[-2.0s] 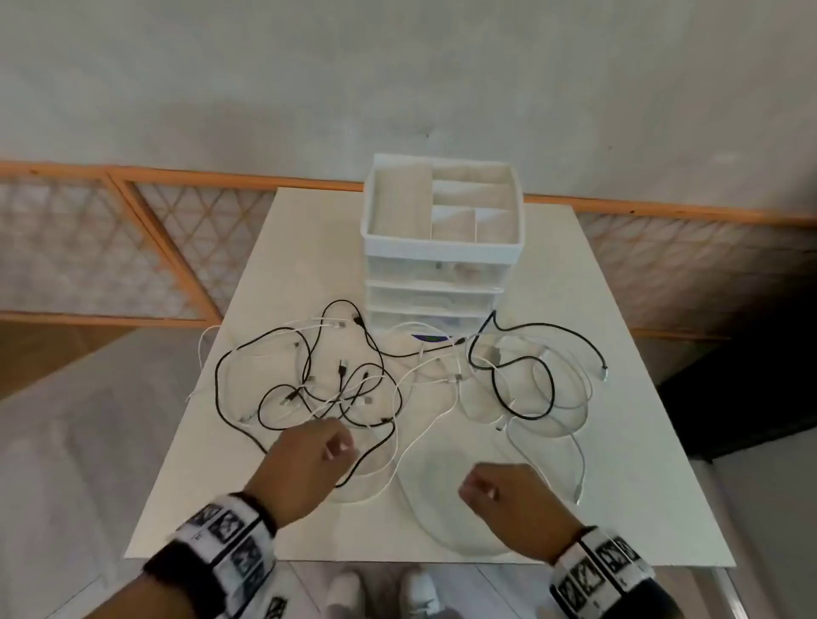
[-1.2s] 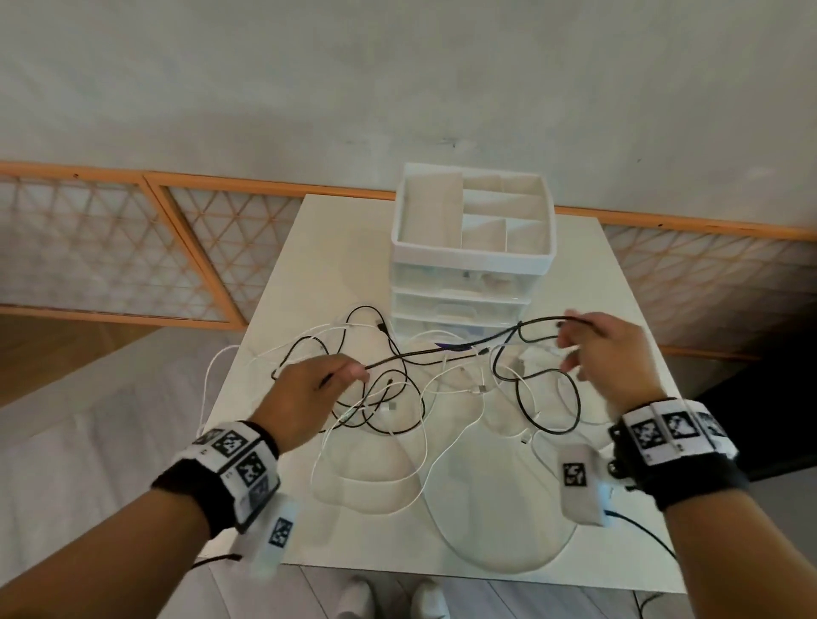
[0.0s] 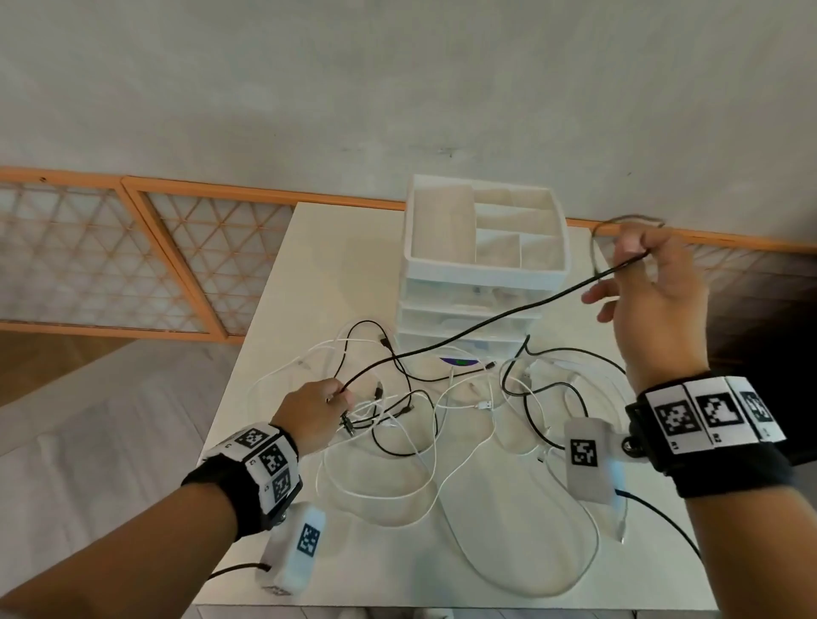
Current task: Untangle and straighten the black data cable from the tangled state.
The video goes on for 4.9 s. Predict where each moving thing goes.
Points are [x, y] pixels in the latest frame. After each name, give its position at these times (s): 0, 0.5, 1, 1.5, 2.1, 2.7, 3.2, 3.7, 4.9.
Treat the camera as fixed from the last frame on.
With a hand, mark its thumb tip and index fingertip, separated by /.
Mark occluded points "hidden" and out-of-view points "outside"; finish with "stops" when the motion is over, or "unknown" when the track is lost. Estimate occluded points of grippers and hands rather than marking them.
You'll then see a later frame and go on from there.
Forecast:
black data cable: [492, 320] [465, 322] [496, 320] [505, 317] [522, 345] [459, 354] [469, 302] [509, 269] [484, 296]
thin white data cable: [408, 491] [408, 491] [408, 491] [408, 491] [408, 491] [427, 429] [513, 299] [497, 345] [502, 340]
left hand: [347, 386]/[347, 406] [448, 336]/[461, 338] [422, 367]/[390, 381] [475, 366]/[443, 255] [402, 390]/[384, 430] [387, 405]/[404, 423] [395, 342]/[389, 378] [470, 299]/[491, 304] [485, 331]/[498, 378]
right hand: [629, 238]/[620, 238] [479, 327]/[483, 326] [576, 278]/[574, 315] [522, 307]/[546, 339] [578, 310]/[594, 284] [430, 475]/[415, 478] [599, 257]/[597, 286] [510, 303]/[523, 343] [536, 317]/[515, 288]

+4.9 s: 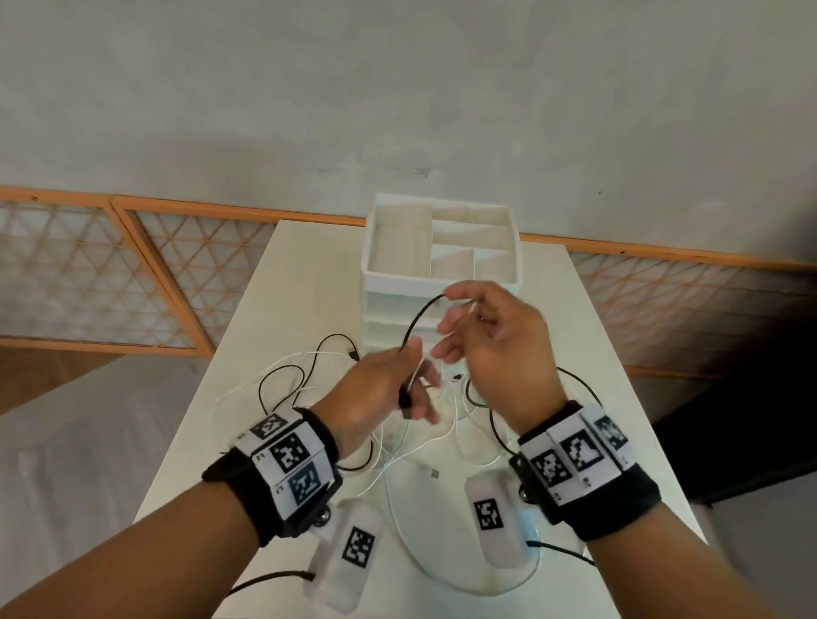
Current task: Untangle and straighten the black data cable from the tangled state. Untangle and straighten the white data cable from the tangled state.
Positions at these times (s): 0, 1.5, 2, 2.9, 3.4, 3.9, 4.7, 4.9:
black data cable: [428, 306] [431, 331] [460, 365] [393, 361] [402, 339] [386, 284] [426, 350] [421, 351]
thin white data cable: [434, 347] [432, 344] [454, 372] [398, 351] [378, 383] [421, 335] [500, 298] [518, 330]
left hand: [422, 339]/[436, 385] [345, 345]/[361, 384] [336, 409]/[341, 435] [307, 412]/[311, 430] [394, 370]/[403, 384] [329, 294]/[333, 300] [334, 375]/[326, 399] [338, 385]/[344, 402]
right hand: [469, 326]/[445, 298] [523, 359]/[521, 311] [550, 325]/[551, 323] [471, 342]/[453, 326] [386, 402]/[395, 387] [506, 377]/[510, 402] [624, 177]/[611, 188] [577, 226]/[590, 215]

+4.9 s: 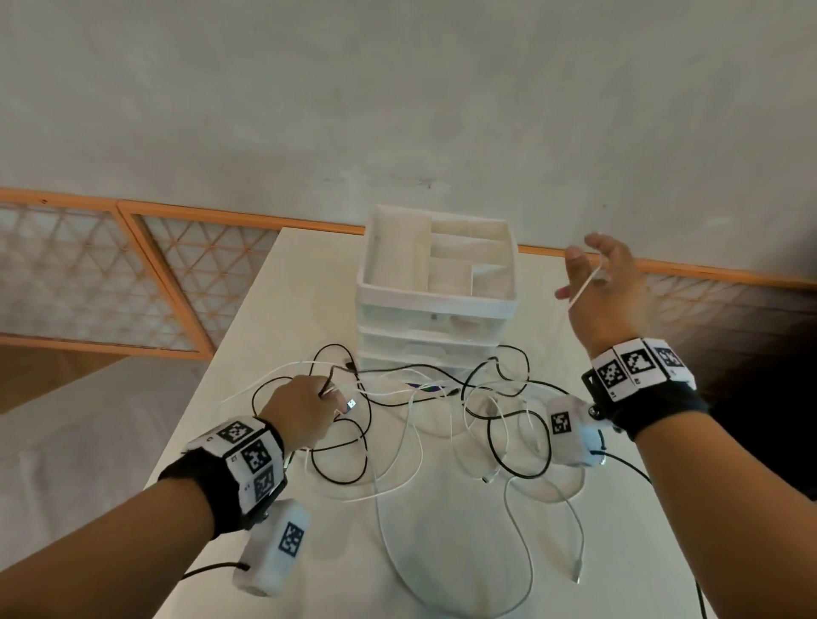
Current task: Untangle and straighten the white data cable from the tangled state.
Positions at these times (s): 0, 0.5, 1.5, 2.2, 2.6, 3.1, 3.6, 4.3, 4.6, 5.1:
black data cable: [415, 366] [437, 290] [402, 348] [404, 302] [418, 324] [413, 340] [410, 350] [415, 351] [410, 347] [403, 334]
thin white data cable: [511, 351] [441, 345] [409, 376] [416, 384] [422, 382] [419, 380] [416, 382] [421, 382] [415, 375] [404, 379]
thick white data cable: [472, 614] [472, 614] [472, 614] [382, 312] [467, 291] [447, 313] [428, 299] [529, 292] [500, 309] [410, 368]
left hand: [330, 399]/[335, 417] [446, 320]/[457, 351] [309, 381]/[308, 402] [369, 367]/[362, 353] [356, 379]/[339, 400] [353, 355]/[336, 389] [324, 406]/[320, 401] [313, 416]/[331, 403] [330, 414]/[332, 396] [382, 417]/[404, 417]
right hand: [575, 245]/[590, 234] [413, 384]/[411, 320] [395, 488]/[408, 466] [428, 284]/[422, 297] [574, 239]/[564, 243] [533, 312]/[525, 309] [535, 316]/[523, 310] [654, 145]/[617, 196] [569, 270]/[564, 269] [405, 389]/[393, 323]

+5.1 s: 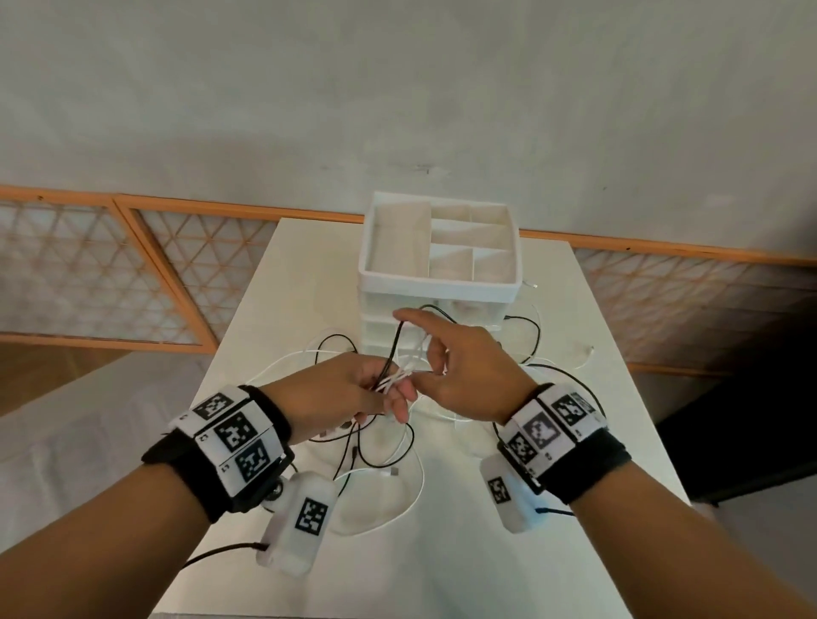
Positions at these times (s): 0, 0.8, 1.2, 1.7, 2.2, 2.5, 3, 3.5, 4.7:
black data cable: [406, 319] [409, 346] [462, 348] [442, 348] [427, 322] [429, 324] [413, 285] [388, 301] [425, 349]
thin white data cable: [408, 364] [418, 373] [462, 361] [448, 362] [433, 344] [438, 361] [411, 338] [389, 354] [431, 355]
thick white data cable: [415, 351] [418, 366] [468, 355] [461, 356] [431, 328] [445, 339] [411, 324] [392, 315] [470, 241]
black data cable with silver plug: [562, 373] [562, 373] [562, 373] [562, 373] [562, 373] [562, 373] [562, 373] [503, 352] [519, 394]
left hand: [387, 402]/[409, 401] [416, 381]/[400, 416] [356, 389]/[363, 412] [357, 366]/[372, 384] [361, 335]/[373, 349] [351, 314]/[364, 326] [407, 311]/[405, 332] [327, 314]/[317, 350] [376, 279]/[394, 293]
right hand: [409, 374]/[395, 309] [400, 399]/[396, 345] [570, 323]/[566, 325] [501, 472]/[487, 455] [493, 323]/[478, 320] [502, 277]/[481, 275] [394, 354]/[416, 334] [499, 217]/[496, 259] [461, 309]/[455, 311]

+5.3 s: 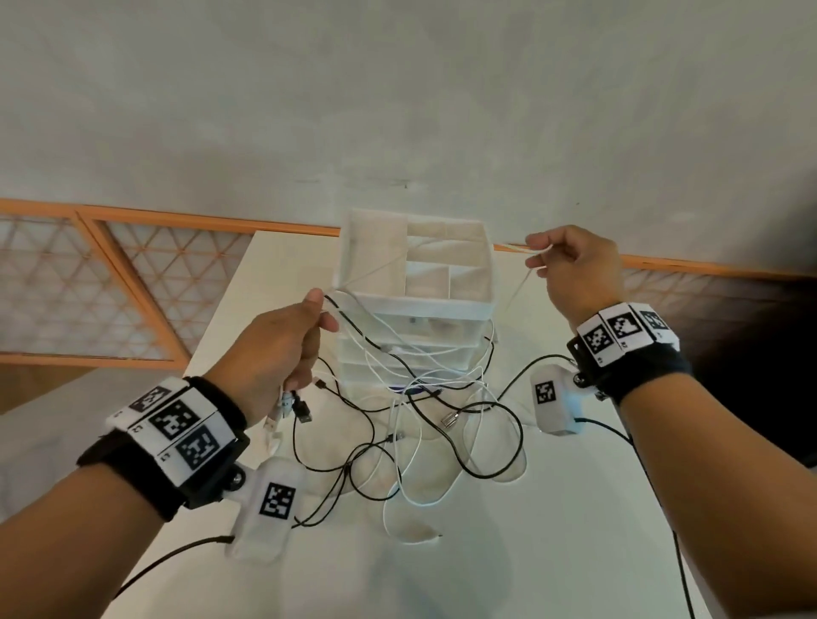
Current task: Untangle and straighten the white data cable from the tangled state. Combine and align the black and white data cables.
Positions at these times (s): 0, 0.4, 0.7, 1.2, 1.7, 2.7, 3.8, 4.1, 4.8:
black data cable: [402, 376] [406, 379] [407, 379] [404, 381] [395, 383] [395, 384] [381, 345] [354, 362] [392, 366]
thin white data cable: [408, 357] [409, 357] [411, 358] [409, 362] [403, 379] [400, 367] [394, 351] [374, 365] [399, 366]
thick white data cable: [434, 245] [439, 272] [447, 304] [449, 312] [384, 357] [394, 348] [393, 312] [360, 340] [405, 355]
black data cable with silver plug: [492, 421] [492, 421] [492, 421] [492, 421] [492, 421] [492, 421] [431, 441] [447, 423] [427, 344]
left hand: [316, 286]/[334, 328] [316, 311]/[325, 344] [327, 321]/[336, 351] [309, 325]/[319, 358] [323, 321]/[336, 327] [305, 383]/[313, 403] [314, 303]/[329, 315] [263, 322]/[276, 331] [402, 368]/[407, 378]
right hand: [555, 255]/[530, 246] [543, 270]/[533, 269] [560, 294]/[543, 281] [562, 277]/[551, 259] [438, 346]/[417, 344] [517, 296]/[523, 254] [427, 412]/[420, 423] [456, 385]/[454, 403] [429, 348]/[414, 346]

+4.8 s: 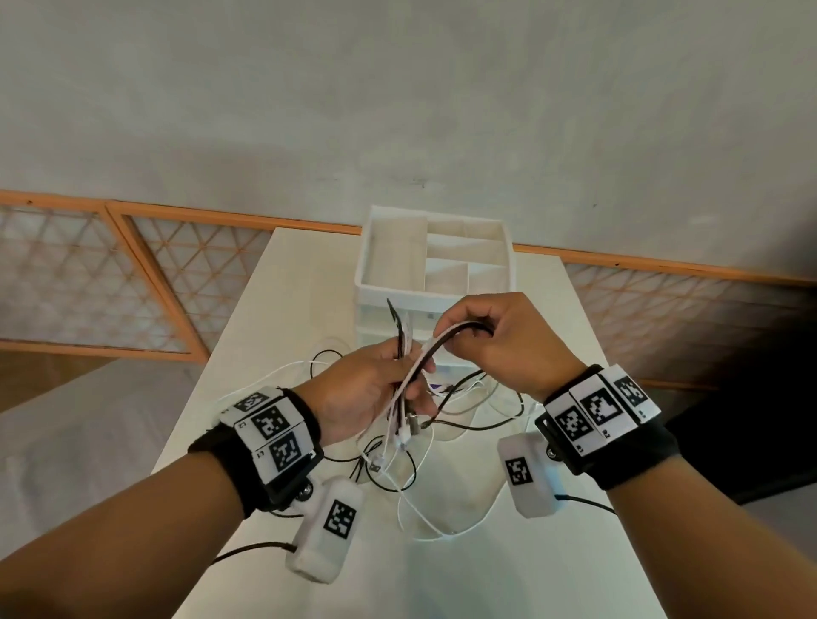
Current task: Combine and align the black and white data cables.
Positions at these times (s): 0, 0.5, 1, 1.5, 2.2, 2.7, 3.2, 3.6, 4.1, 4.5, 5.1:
black data cable: [415, 357] [391, 343] [374, 370] [392, 312] [407, 304] [385, 346] [418, 304] [496, 224] [474, 233] [478, 291] [497, 317]
thin white data cable: [421, 357] [416, 365] [400, 379] [417, 357] [430, 324] [425, 361] [440, 325] [487, 251] [466, 266] [471, 284] [496, 322]
thick white data cable: [428, 347] [448, 327] [515, 315] [443, 350] [455, 302] [496, 251] [441, 312] [494, 252] [473, 262] [478, 284] [510, 310]
black data cable with silver plug: [453, 334] [432, 346] [402, 359] [430, 356] [424, 343] [410, 378] [424, 358] [459, 308] [407, 344] [443, 355] [485, 366]
left hand: [424, 359]/[429, 370] [344, 318]/[356, 321] [301, 332]/[305, 350] [385, 306]/[401, 320] [346, 249]/[348, 269] [358, 289]/[353, 321] [403, 268]/[410, 288] [429, 192]/[440, 211] [346, 232]/[356, 256] [489, 264]/[467, 302] [373, 313]/[370, 351]
right hand: [450, 341]/[437, 338] [490, 327]/[497, 340] [584, 295]/[585, 282] [452, 326]/[431, 331] [506, 355]/[511, 365] [632, 159]/[623, 188] [481, 357]/[486, 276] [537, 331]/[530, 332] [565, 310]/[572, 289] [453, 328]/[460, 276] [630, 281]/[610, 265]

